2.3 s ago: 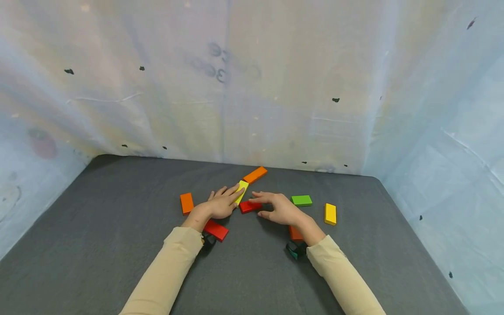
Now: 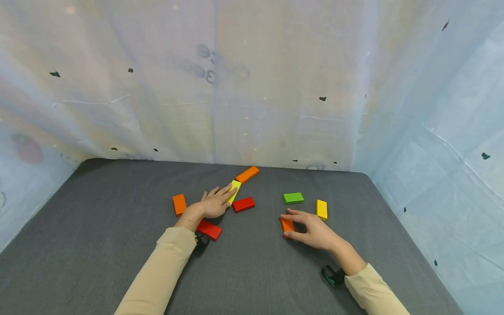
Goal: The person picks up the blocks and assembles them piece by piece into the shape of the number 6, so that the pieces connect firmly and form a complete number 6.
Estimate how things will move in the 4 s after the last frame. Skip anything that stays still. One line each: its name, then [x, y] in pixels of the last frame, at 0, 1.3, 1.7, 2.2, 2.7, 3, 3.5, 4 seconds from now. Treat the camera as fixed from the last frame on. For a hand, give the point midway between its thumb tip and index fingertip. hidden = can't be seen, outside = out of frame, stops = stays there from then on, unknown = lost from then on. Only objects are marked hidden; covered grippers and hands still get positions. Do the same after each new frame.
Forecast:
orange block: [287, 226] [289, 224] [289, 222] [285, 217] [279, 211] [276, 209] [271, 207] [268, 205]
right hand: [281, 227] [282, 227] [284, 225] [280, 221] [274, 216] [271, 214] [266, 211] [262, 209]

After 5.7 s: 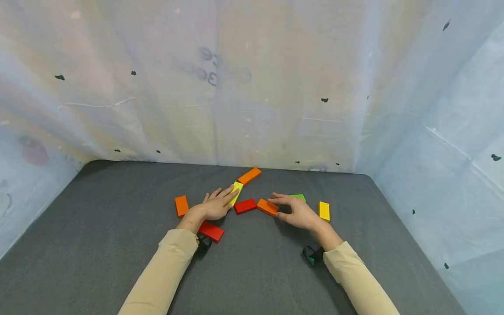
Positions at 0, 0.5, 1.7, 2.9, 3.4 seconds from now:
right hand: [269, 208] [277, 206] [289, 203] stops

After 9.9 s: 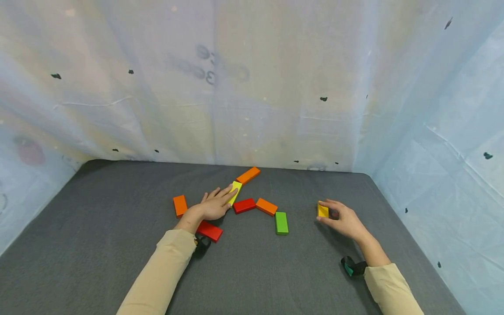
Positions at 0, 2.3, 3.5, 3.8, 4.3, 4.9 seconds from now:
golden-yellow block: [323, 211] [320, 212] [310, 212] [307, 213] [302, 214] [297, 216]
right hand: [317, 211] [314, 213] [304, 215] [302, 216] [297, 218] [293, 220]

